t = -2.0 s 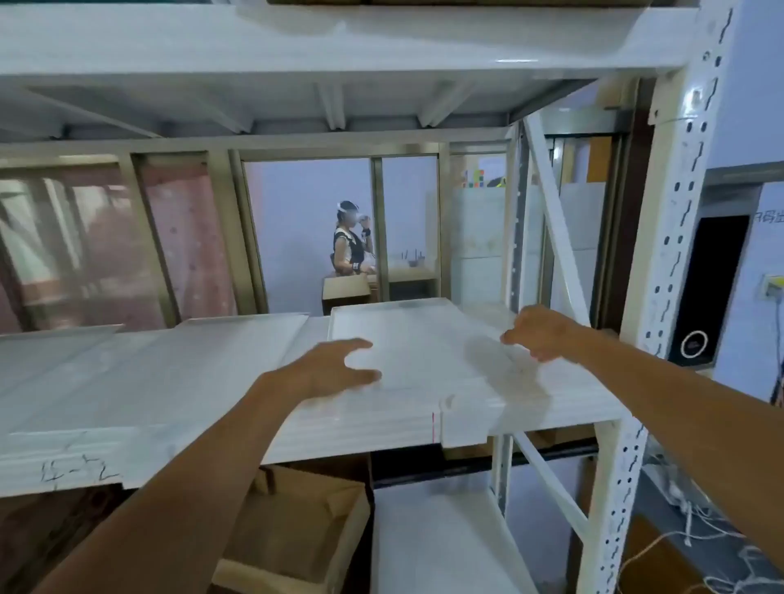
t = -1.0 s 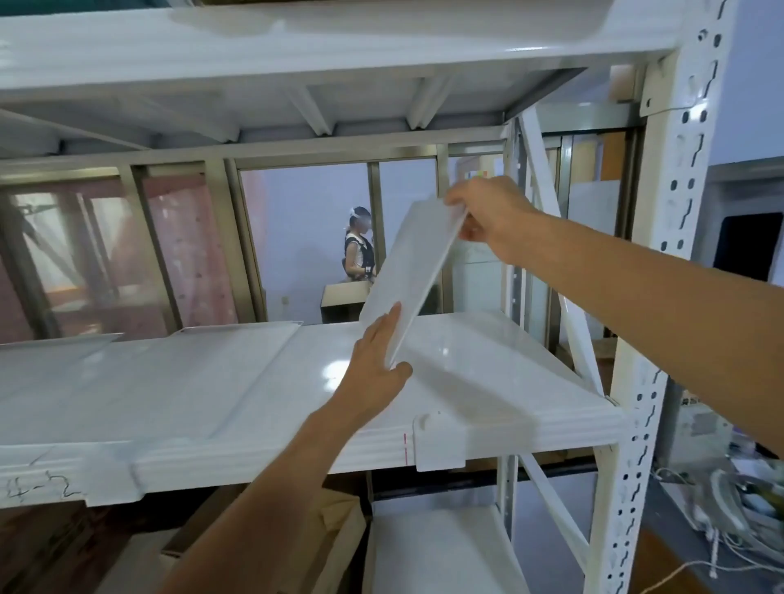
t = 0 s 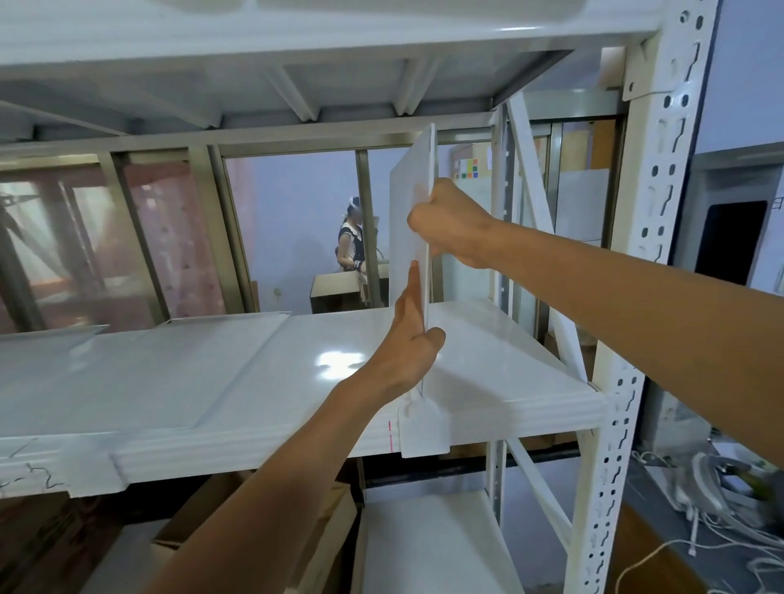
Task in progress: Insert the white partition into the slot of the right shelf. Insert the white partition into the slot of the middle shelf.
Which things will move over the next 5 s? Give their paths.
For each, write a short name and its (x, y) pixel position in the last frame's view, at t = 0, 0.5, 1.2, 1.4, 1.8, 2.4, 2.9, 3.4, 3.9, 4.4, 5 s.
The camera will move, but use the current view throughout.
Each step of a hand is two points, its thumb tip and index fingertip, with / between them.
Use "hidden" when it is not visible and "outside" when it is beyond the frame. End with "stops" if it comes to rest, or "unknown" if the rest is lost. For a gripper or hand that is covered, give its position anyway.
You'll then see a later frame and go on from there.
translucent white partition panel: (413, 245) (410, 246) (400, 242) (404, 254) (411, 253) (385, 268) (374, 267) stops
translucent white partition panel: (153, 371) (153, 371) (153, 371) (153, 371) (153, 371) (153, 371) (153, 371) (153, 371) (138, 370) (100, 278) (115, 271)
left hand: (439, 334)/(419, 260) (438, 336)/(417, 259) (431, 349)/(410, 274) (431, 370)/(415, 290) (436, 367)/(414, 295) (204, 338)/(195, 261) (46, 333)/(47, 270) (24, 409)/(56, 365) (18, 436)/(60, 407) (39, 397)/(71, 313) (80, 377)/(73, 277)
right hand: (410, 215)/(406, 205) (413, 219)/(409, 204) (401, 230)/(393, 216) (406, 256)/(386, 235) (389, 255)/(390, 212) (366, 238)/(378, 197) (224, 322)/(231, 285) (167, 378)/(203, 358) (167, 384)/(194, 375) (42, 290)/(39, 251) (37, 259)/(52, 210)

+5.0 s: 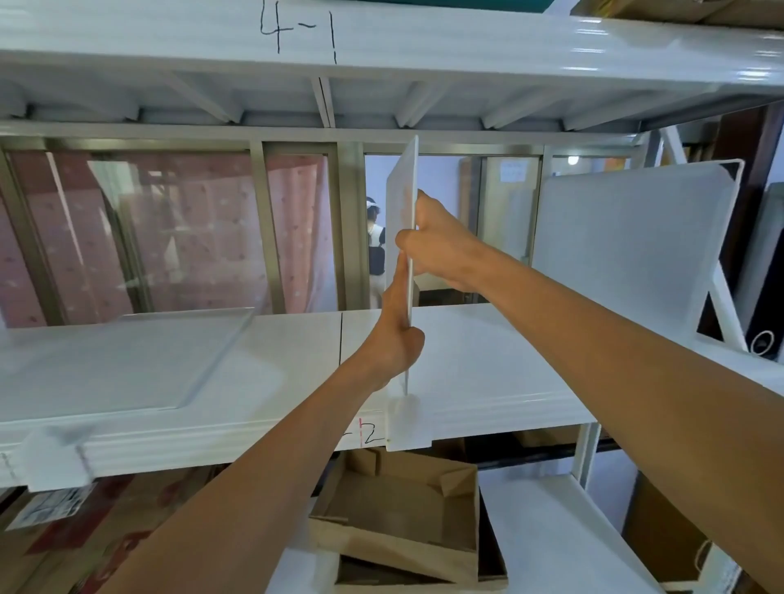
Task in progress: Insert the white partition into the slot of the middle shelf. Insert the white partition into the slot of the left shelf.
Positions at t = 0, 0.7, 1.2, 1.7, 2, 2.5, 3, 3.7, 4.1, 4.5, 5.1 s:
translucent white partition panel: (402, 251) (403, 249) (404, 249) (391, 248) (401, 249) (392, 252) (400, 261) (393, 266) (389, 271) stops
translucent white partition panel: (110, 365) (110, 365) (110, 365) (110, 365) (110, 365) (110, 365) (110, 365) (110, 365) (110, 365) (110, 365) (186, 359)
left hand: (413, 342)/(410, 253) (414, 341)/(411, 251) (417, 339)/(411, 254) (415, 334)/(400, 258) (420, 336)/(407, 263) (420, 339)/(399, 283) (422, 357)/(408, 310) (399, 342)/(365, 269) (184, 372)/(193, 318) (50, 455)/(71, 389) (7, 426)/(35, 396)
right hand: (399, 235)/(398, 194) (405, 243)/(400, 201) (411, 243)/(407, 202) (395, 247)/(383, 209) (403, 249)/(410, 200) (390, 255)/(399, 196) (398, 285)/(412, 213) (380, 328)/(395, 330) (346, 366)/(355, 365) (247, 412)/(256, 404) (146, 382)/(156, 378)

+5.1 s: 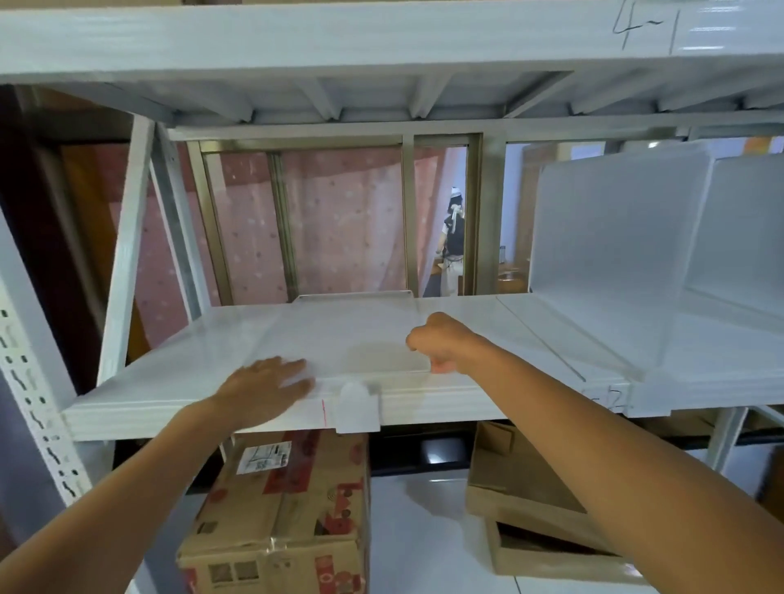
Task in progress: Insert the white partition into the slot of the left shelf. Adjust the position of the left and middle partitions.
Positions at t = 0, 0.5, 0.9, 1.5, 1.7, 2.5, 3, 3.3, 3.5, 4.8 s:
translucent white partition panel: (343, 337) (377, 287) (364, 246) (366, 246) (356, 242) (354, 245) (368, 246) (351, 257) stops
left hand: (312, 379)/(307, 357) (346, 350)/(345, 315) (363, 336)/(356, 259) (367, 332)/(359, 260) (366, 332)/(353, 264) (364, 332)/(353, 265) (367, 342)/(362, 269) (361, 358)/(351, 288) (362, 357)/(346, 285) (357, 434)/(362, 382)
right hand: (418, 346)/(422, 343) (397, 271)/(404, 251) (357, 236)/(368, 178) (356, 236)/(368, 174) (347, 237)/(353, 174) (347, 236)/(350, 173) (358, 247)/(371, 180) (343, 274)/(350, 205) (344, 272)/(350, 204) (419, 431)/(389, 374)

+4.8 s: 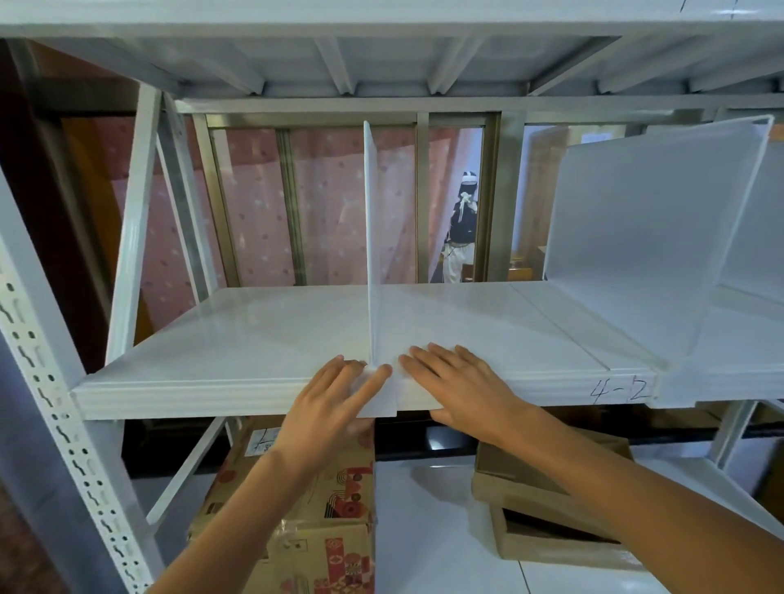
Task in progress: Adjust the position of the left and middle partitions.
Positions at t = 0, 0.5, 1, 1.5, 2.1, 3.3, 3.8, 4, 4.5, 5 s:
translucent white partition panel: (649, 239) (649, 239) (649, 239) (649, 239) (649, 239) (649, 239) (649, 239) (645, 231) (630, 229) (579, 232)
translucent white partition panel: (371, 241) (315, 242) (323, 237) (321, 233) (319, 233) (253, 243) stops
left hand: (373, 420)/(380, 367) (307, 425)/(315, 373) (320, 426)/(325, 367) (315, 423)/(324, 370) (317, 422)/(323, 368) (595, 375)/(587, 317) (716, 420)/(715, 353) (699, 413)/(695, 346) (663, 422)/(669, 366) (610, 414)/(619, 368)
right hand: (437, 417)/(407, 359) (442, 424)/(413, 364) (441, 425)/(413, 360) (445, 423)/(414, 362) (442, 422)/(415, 361) (701, 370)/(676, 303) (736, 419)/(698, 359) (723, 409)/(692, 353) (716, 398)/(692, 352) (718, 397)/(692, 352)

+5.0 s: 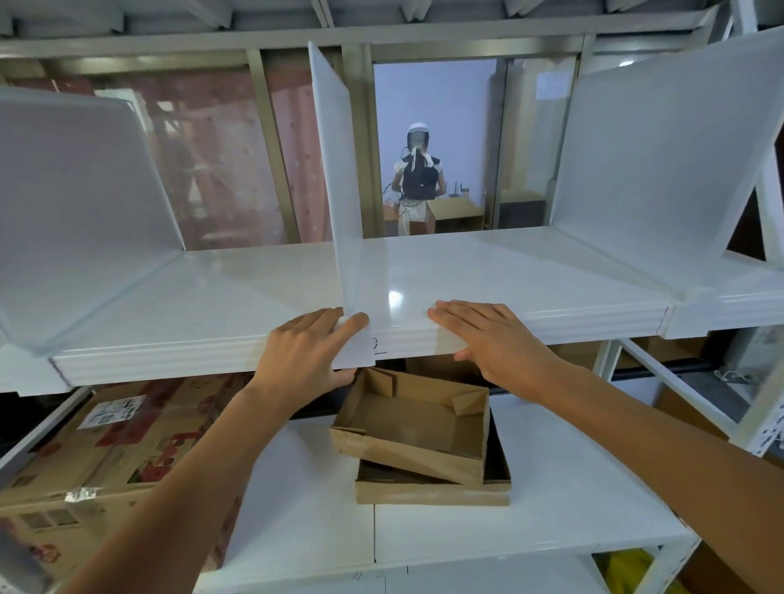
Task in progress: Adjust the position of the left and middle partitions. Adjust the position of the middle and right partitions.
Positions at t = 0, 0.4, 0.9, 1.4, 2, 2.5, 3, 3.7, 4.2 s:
translucent white partition panel: (662, 163) (662, 163) (662, 163) (662, 163) (662, 163) (662, 163) (662, 163) (586, 174) (588, 172)
translucent white partition panel: (339, 184) (322, 181) (326, 183) (328, 186) (324, 193) stops
left hand: (342, 372)/(353, 326) (333, 372)/(341, 325) (341, 379)/(345, 333) (349, 384)/(348, 332) (407, 354)/(405, 304) (588, 313)/(594, 275) (730, 344)/(714, 286) (625, 349)/(639, 301) (625, 356)/(641, 300)
right hand: (462, 348)/(432, 306) (464, 345)/(433, 304) (464, 349)/(433, 307) (456, 345)/(430, 304) (544, 338)/(533, 283) (704, 275)/(687, 237) (771, 297)/(744, 251) (731, 332)/(707, 285) (724, 331)/(702, 289)

